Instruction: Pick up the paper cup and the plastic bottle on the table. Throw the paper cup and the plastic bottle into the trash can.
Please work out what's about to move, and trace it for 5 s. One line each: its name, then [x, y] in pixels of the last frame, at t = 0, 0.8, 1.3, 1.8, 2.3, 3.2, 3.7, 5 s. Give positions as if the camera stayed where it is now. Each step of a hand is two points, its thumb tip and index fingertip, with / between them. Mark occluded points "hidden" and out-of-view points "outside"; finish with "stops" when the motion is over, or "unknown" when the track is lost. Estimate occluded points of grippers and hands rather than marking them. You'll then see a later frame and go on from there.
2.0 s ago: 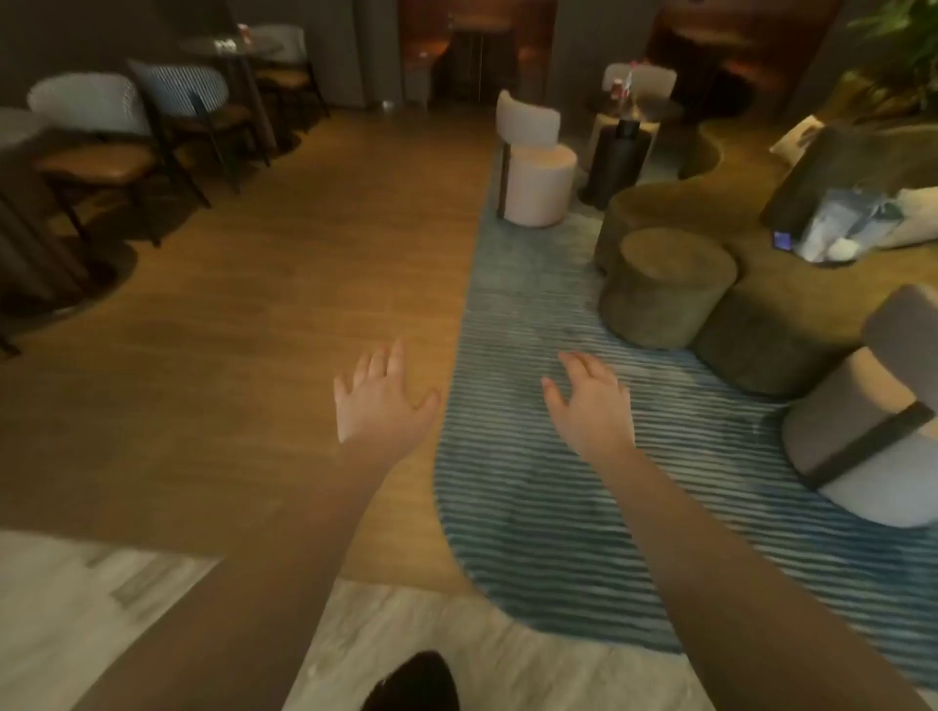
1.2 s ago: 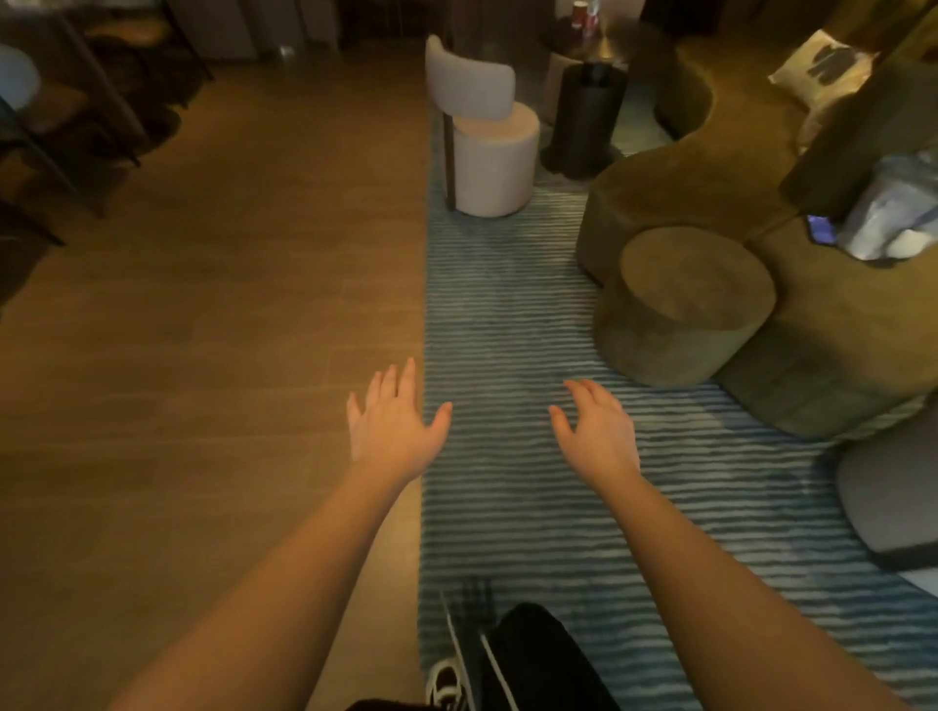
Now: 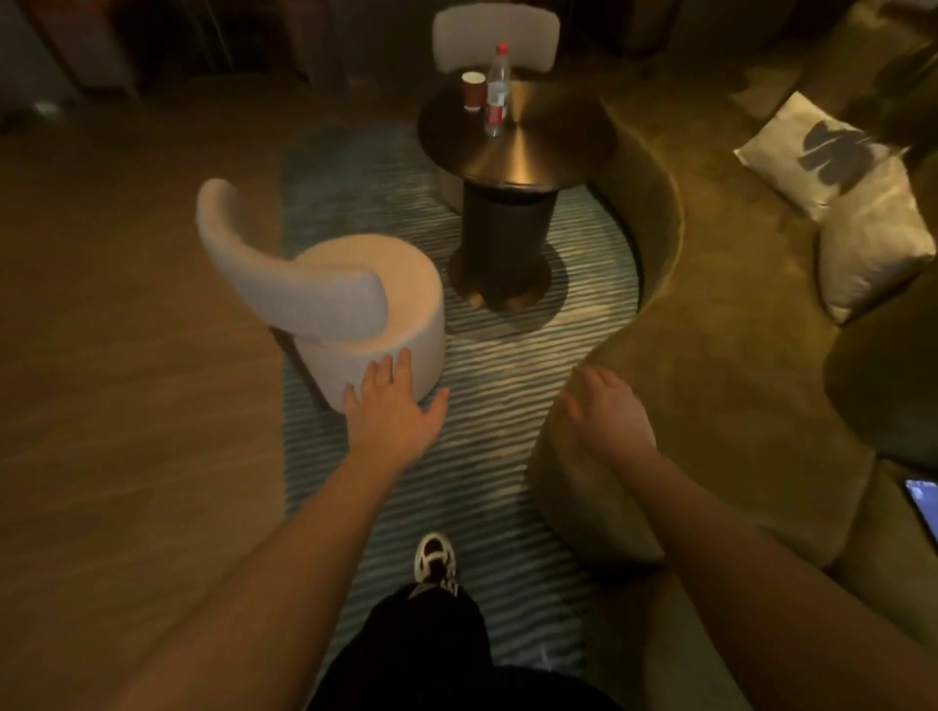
red paper cup: [473, 91] [473, 91] [473, 91] [473, 91] [474, 91] [608, 98] [656, 201] outside
clear plastic bottle with red cap: [498, 92] [498, 92] [498, 92] [498, 92] [499, 97] [643, 130] [646, 242] outside
left hand: [442, 387]/[402, 349] [495, 107]/[469, 94] [477, 90]/[454, 78] [475, 94]/[449, 73] [484, 96]/[467, 80] [609, 107]/[615, 86] [639, 207]/[679, 191] outside
right hand: [566, 395]/[578, 369] [555, 111]/[558, 106] [529, 90]/[534, 88] [485, 85]/[514, 69] [484, 83]/[501, 75] [629, 109]/[661, 105] [649, 211]/[675, 233] outside

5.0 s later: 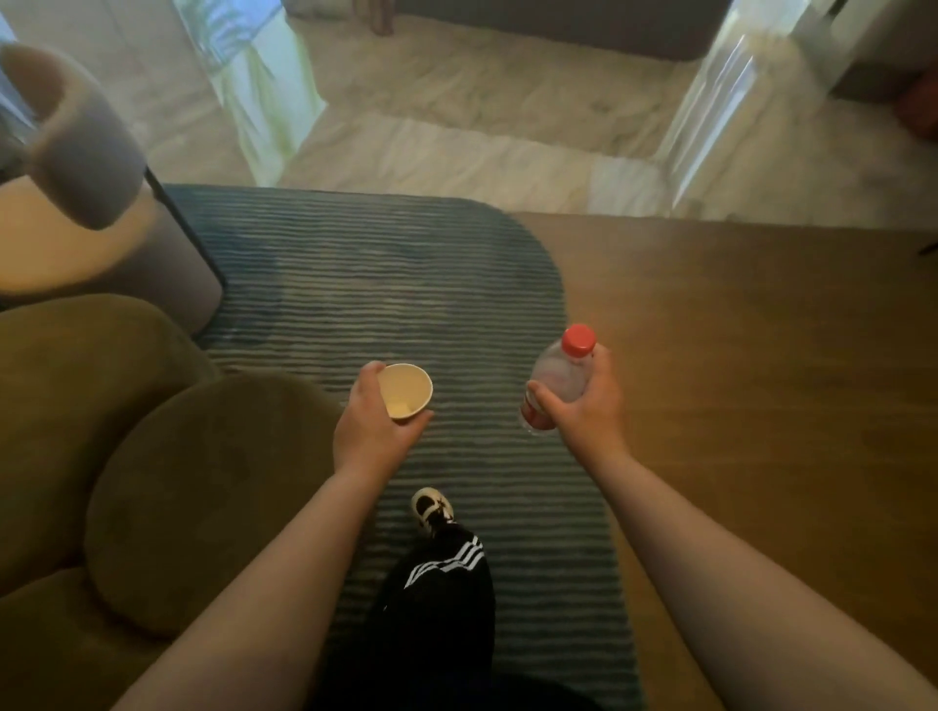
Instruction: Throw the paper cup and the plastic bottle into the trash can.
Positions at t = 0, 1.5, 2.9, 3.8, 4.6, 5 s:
red paper cup: [403, 393] [297, 15] outside outside outside outside
clear plastic bottle with red cap: [557, 380] outside outside outside outside outside
left hand: [431, 412]/[386, 366] [316, 10]/[284, 1] outside outside outside outside
right hand: [530, 386]/[570, 346] outside outside outside outside outside

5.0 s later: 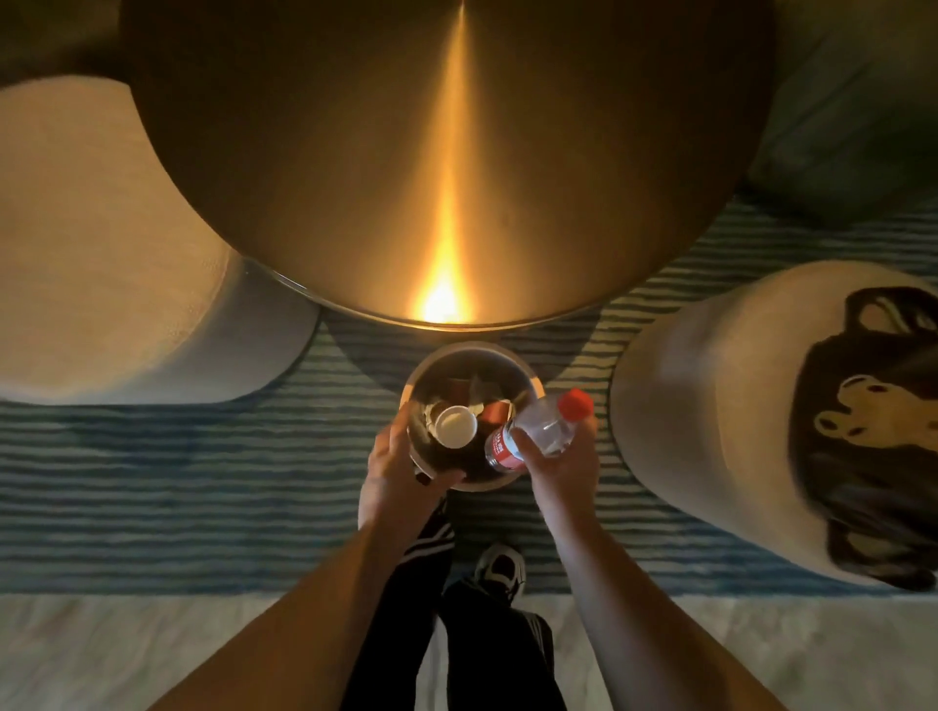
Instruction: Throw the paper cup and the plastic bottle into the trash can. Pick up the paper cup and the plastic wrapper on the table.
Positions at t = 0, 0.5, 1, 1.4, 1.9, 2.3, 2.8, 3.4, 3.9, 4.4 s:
clear plastic bottle with red cap: [538, 431] [479, 428] hidden hidden hidden hidden hidden hidden hidden hidden
left hand: [457, 475]/[407, 401] [357, 486]/[312, 433] outside outside outside unknown
right hand: [511, 430]/[549, 410] [518, 467]/[564, 425] outside/[335, 577] outside outside outside outside outside outside unknown

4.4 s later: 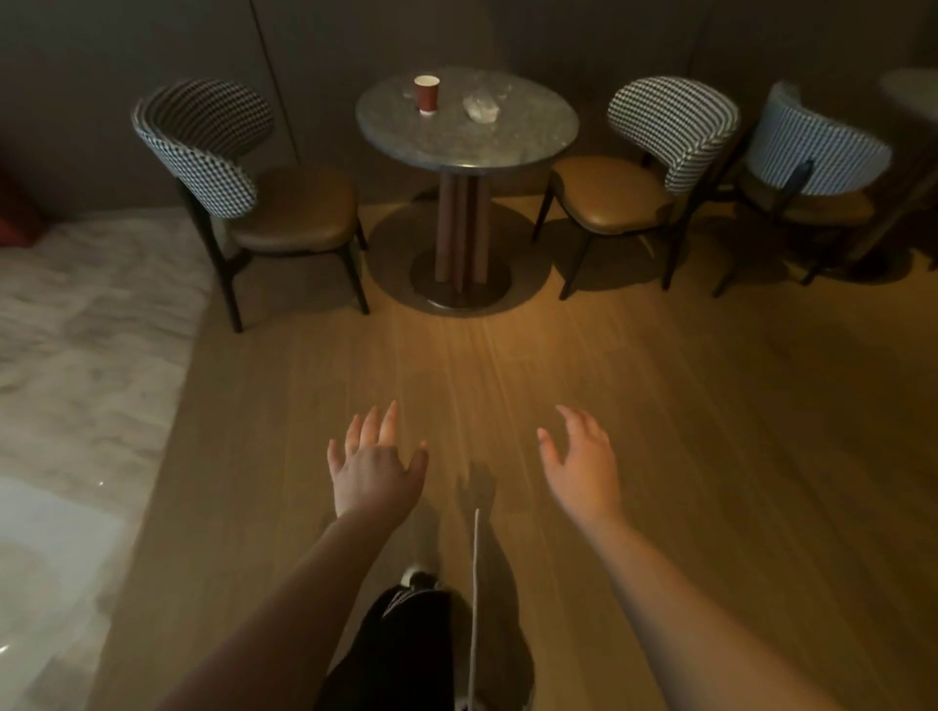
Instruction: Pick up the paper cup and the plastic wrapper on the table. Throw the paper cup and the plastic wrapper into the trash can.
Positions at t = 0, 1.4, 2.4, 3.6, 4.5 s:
red paper cup: [427, 95] [427, 95] [453, 81] [507, 338] outside
crumpled clear plastic wrapper: [481, 107] [481, 107] [493, 100] [430, 385] outside
left hand: [422, 440]/[390, 401] [445, 84]/[421, 66] [463, 84]/[450, 64] [479, 331]/[529, 331] outside
right hand: [542, 430]/[558, 406] [480, 97]/[489, 88] [492, 109]/[497, 110] [428, 381]/[423, 398] outside

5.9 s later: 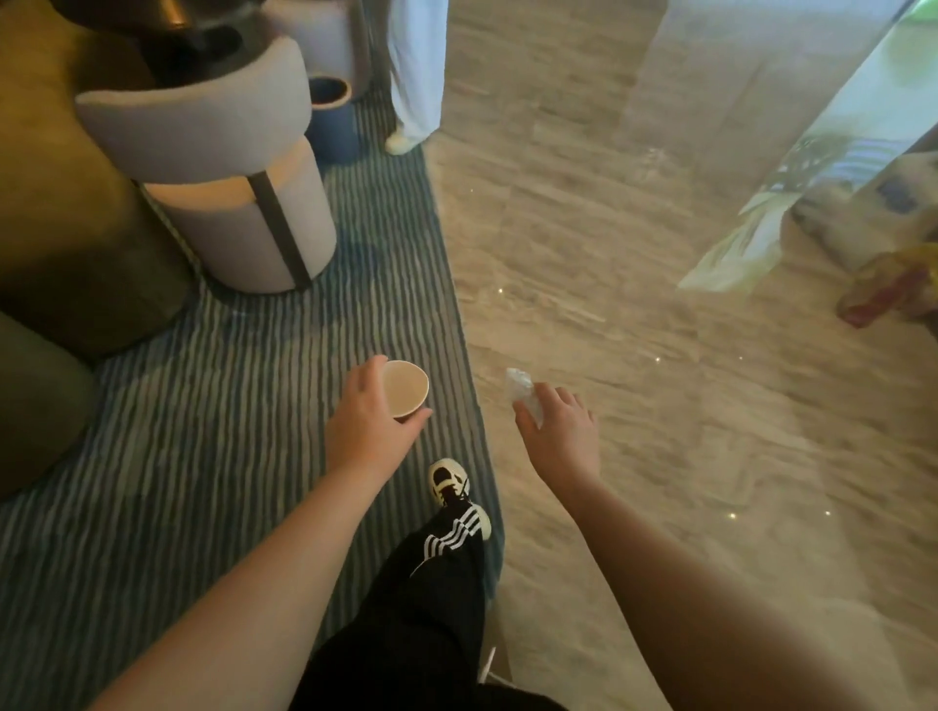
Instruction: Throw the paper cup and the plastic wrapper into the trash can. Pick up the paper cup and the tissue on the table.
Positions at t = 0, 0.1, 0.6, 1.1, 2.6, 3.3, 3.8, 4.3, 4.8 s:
red paper cup: [402, 390] [406, 327] [408, 120] outside [301, 11] outside hidden hidden hidden
crumpled clear plastic wrapper: [522, 390] [513, 330] [487, 139] [465, 0] [308, 7] hidden hidden hidden hidden
left hand: [428, 409]/[385, 363] [431, 346]/[390, 305] [427, 139]/[392, 107] [417, 13]/outside [318, 22]/[294, 25] outside outside outside/[362, 18] [303, 52]/[315, 80]
right hand: [520, 402]/[530, 390] [511, 339]/[520, 330] [485, 142]/[492, 147] [464, 1]/[467, 5] [310, 6]/[311, 10] outside outside [302, 2]/[281, 11] [244, 55]/[216, 66]

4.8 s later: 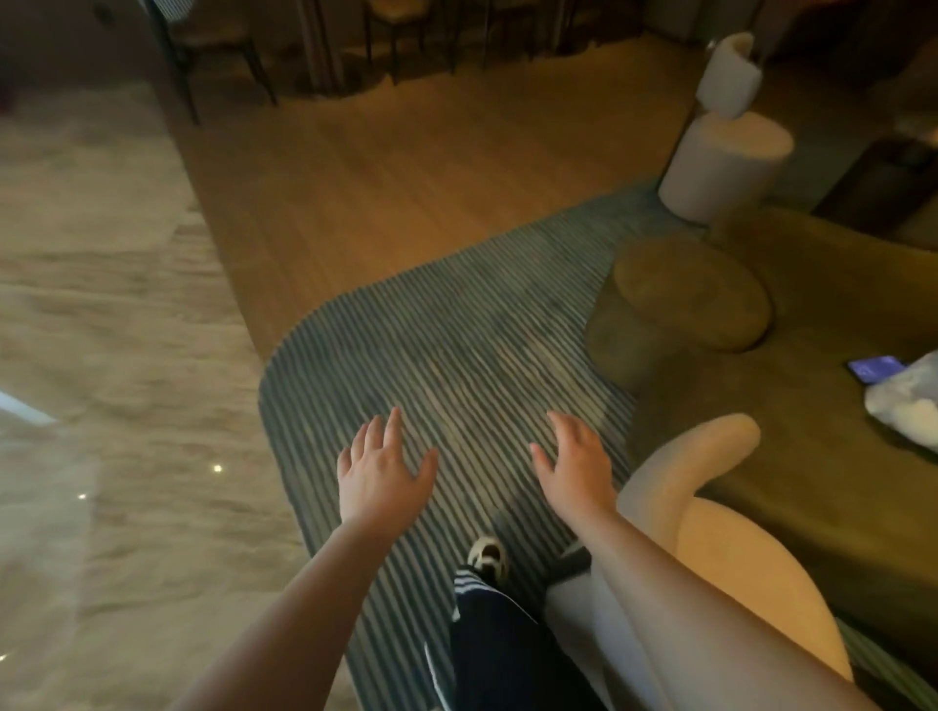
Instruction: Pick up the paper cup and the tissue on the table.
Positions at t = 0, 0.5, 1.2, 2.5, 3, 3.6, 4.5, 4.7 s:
left hand: [433, 442]/[391, 401] [448, 206]/[422, 191] [463, 62]/[450, 56] outside outside outside outside outside
right hand: [535, 442]/[551, 410] [504, 219]/[515, 213] [505, 75]/[513, 77] outside outside outside outside outside

